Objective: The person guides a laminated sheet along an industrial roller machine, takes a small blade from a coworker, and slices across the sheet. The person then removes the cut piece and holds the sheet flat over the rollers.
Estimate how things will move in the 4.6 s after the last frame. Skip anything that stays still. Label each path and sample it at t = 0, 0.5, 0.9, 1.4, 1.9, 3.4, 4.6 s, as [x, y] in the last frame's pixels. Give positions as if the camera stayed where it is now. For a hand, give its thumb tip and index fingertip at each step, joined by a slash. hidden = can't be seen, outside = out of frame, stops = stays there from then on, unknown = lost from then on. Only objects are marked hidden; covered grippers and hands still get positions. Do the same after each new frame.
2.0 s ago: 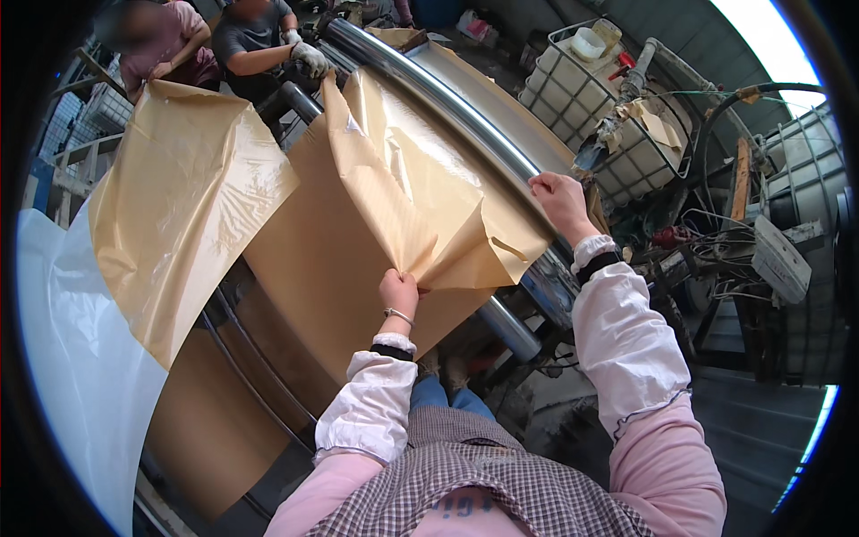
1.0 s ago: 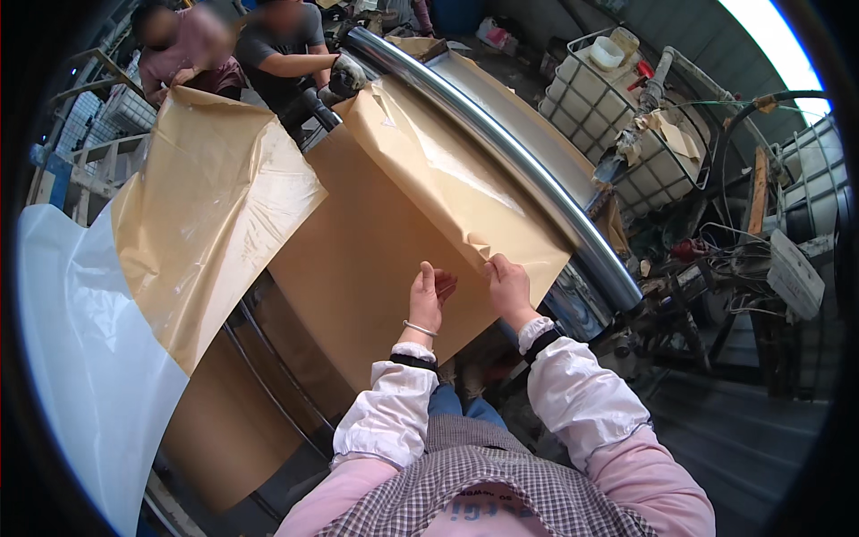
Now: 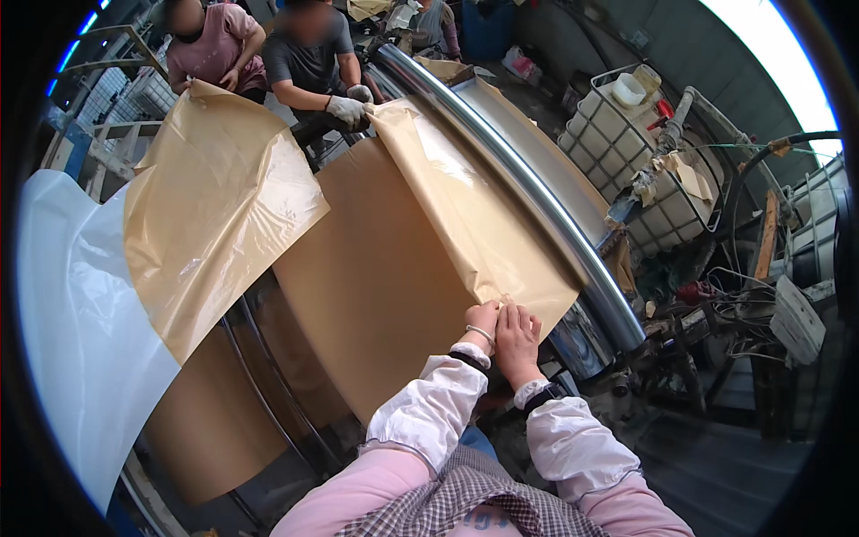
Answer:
left hand: [498, 301]/[498, 308] [501, 304]/[499, 311] [497, 307]/[492, 315] [497, 308]/[493, 316] [490, 309]/[490, 318] stops
right hand: [503, 329]/[506, 313] [511, 324]/[511, 323] [510, 328]/[508, 328] [508, 328]/[506, 327] [506, 330]/[503, 328] stops

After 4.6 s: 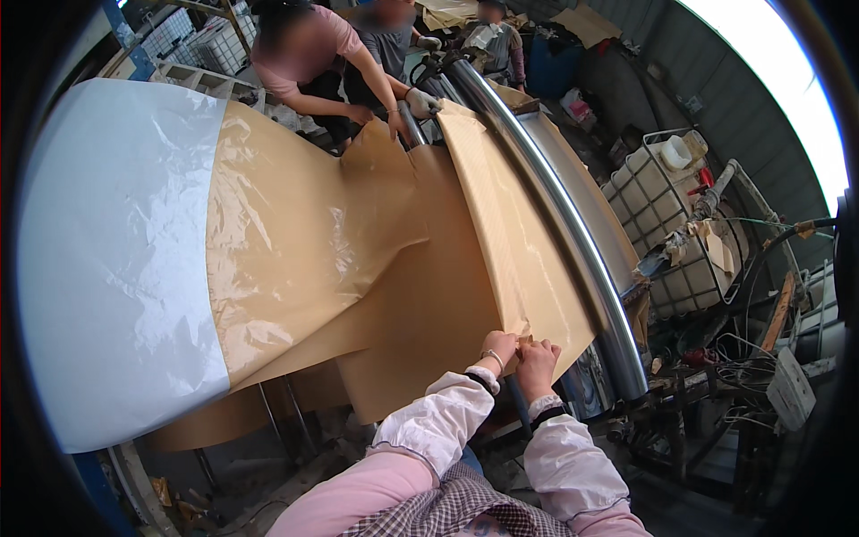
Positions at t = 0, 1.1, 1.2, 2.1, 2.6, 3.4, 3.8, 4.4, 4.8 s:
glossy tan laminated sheet: [517, 235] [518, 258] [515, 256] [511, 268] [507, 277] [526, 288] [555, 291] [540, 278] [526, 254]
left hand: [515, 335]/[509, 343] [493, 340]/[487, 350] [490, 340]/[483, 351] [430, 355]/[452, 356] [420, 363]/[442, 363] [436, 353]/[449, 362] [466, 326]/[477, 343] [497, 352]/[516, 362] [505, 332]/[504, 341]
right hand: [524, 356]/[522, 354] [504, 365]/[502, 364] [502, 366]/[500, 365] [456, 388]/[455, 389] [438, 390]/[440, 397] [447, 425]/[450, 406] [476, 404]/[487, 381] [518, 387]/[515, 381] [503, 395]/[510, 384]

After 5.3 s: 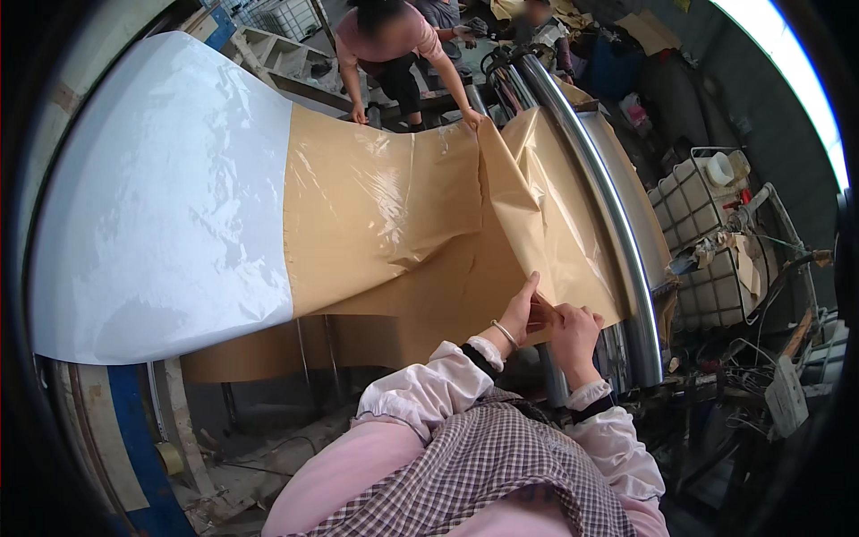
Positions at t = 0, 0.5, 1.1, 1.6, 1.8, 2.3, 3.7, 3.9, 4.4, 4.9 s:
glossy tan laminated sheet: [550, 222] [556, 222] [531, 210] [509, 194] [503, 183] [508, 177] [497, 192] [499, 187] [504, 184] [525, 190]
left hand: [538, 278]/[543, 300] [547, 267]/[565, 278] [554, 278]/[545, 280] [557, 275]/[547, 273] [556, 272]/[548, 269] [542, 258]/[537, 267] [348, 419]/[370, 422] [330, 423]/[353, 425] [376, 418]/[380, 422] [375, 404]/[387, 407]
right hand: [557, 313]/[558, 316] [560, 326]/[562, 325] [547, 315]/[550, 304] [556, 296]/[559, 291] [555, 297]/[558, 292] [562, 288]/[575, 289] [541, 284]/[565, 285] [545, 286]/[569, 285] [545, 271]/[569, 268] [546, 300]/[554, 302]

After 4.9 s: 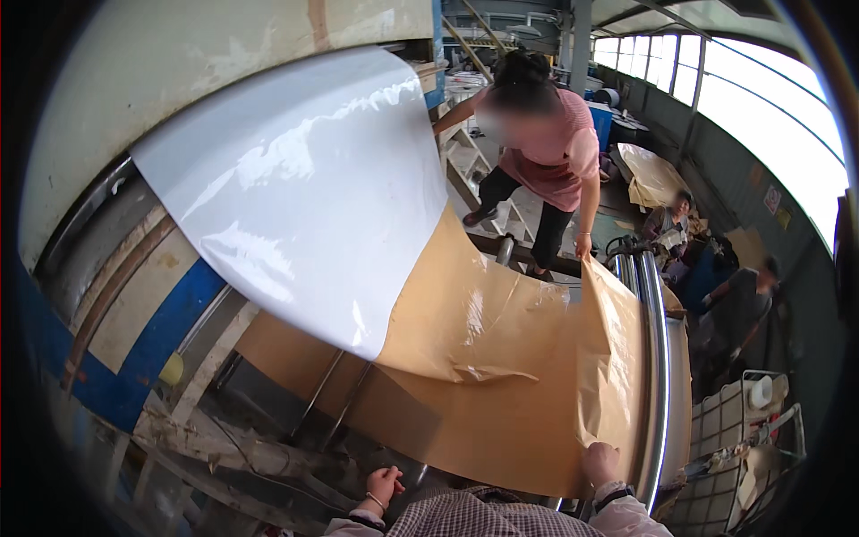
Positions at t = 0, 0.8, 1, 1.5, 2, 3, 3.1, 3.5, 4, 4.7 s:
glossy tan laminated sheet: [611, 362] [619, 368] [618, 369] [622, 377] [625, 374] [635, 387] [634, 388] [632, 402] [629, 390] [621, 345]
left hand: [394, 468]/[401, 475] [456, 446]/[450, 445] [452, 345]/[449, 345] [457, 120]/[434, 87] [456, 133]/[439, 96] [548, 360]/[539, 363] [562, 421]/[548, 431] [576, 441]/[576, 463] [576, 455]/[579, 464] [554, 460]/[555, 469]
right hand: [585, 452]/[589, 456] [577, 457]/[577, 461] [584, 454]/[584, 459] [583, 457]/[582, 461] [579, 460]/[580, 464] [573, 462]/[573, 465] [573, 462]/[572, 464] [567, 461]/[564, 464] [579, 462]/[577, 463] [613, 354]/[611, 359]

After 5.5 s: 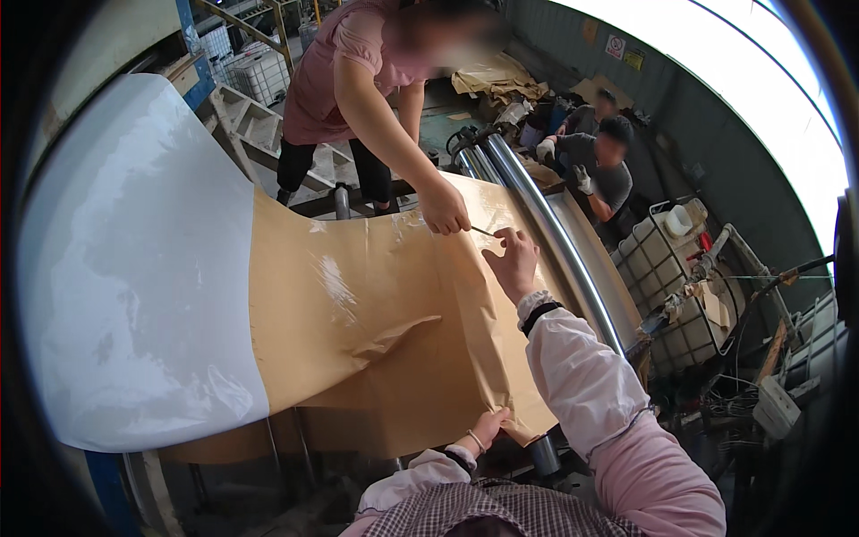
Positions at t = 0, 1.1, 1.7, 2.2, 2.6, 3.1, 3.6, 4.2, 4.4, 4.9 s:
glossy tan laminated sheet: [494, 309] [512, 303] [527, 307] [535, 308] [540, 320] [533, 318] [525, 316] [511, 305] [509, 303] [504, 304]
small metal blade: [483, 232] [558, 275] [615, 336] [628, 377] [559, 485] [540, 492] [605, 414] [555, 294] [543, 269] [538, 233]
left hand: [507, 408]/[512, 412] [506, 409]/[512, 415] [498, 405]/[504, 411] [504, 403]/[510, 411] [500, 402]/[506, 411] [498, 402]/[504, 409] [493, 414]/[498, 421] [489, 430]/[491, 442] [488, 434]/[486, 446] [486, 438]/[488, 448]
right hand: [487, 255]/[498, 239] [562, 290]/[557, 291] [625, 348]/[621, 336] [646, 358]/[640, 359] [566, 475]/[559, 476] [548, 503]/[542, 506] [609, 430]/[604, 423] [565, 308]/[565, 303] [553, 281]/[553, 276] [543, 242]/[545, 238]

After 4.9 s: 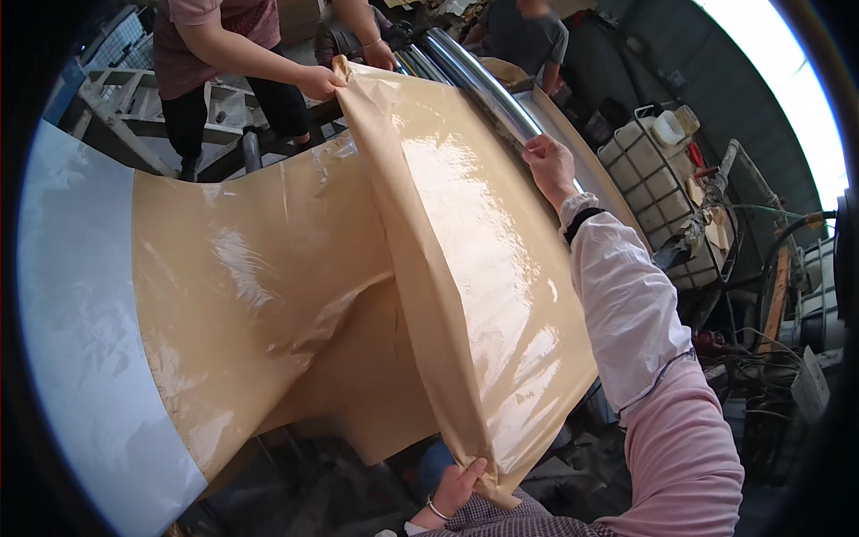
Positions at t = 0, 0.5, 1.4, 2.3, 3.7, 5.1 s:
glossy tan laminated sheet: [476, 255] [495, 310] [442, 262] [435, 260] [469, 317] [457, 310]
small metal blade: [518, 142] [483, 142] [432, 145] [414, 149] [525, 350] [617, 485]
left hand: [480, 460]/[485, 467] [475, 465]/[483, 469] [466, 472]/[472, 473] [447, 477]/[453, 480] [452, 473]/[458, 480] [413, 473]/[417, 469]
right hand: [527, 155]/[530, 149] [531, 151]/[533, 150] [444, 151]/[443, 145] [427, 158]/[423, 154] [540, 353]/[530, 353] [627, 504]/[625, 502]

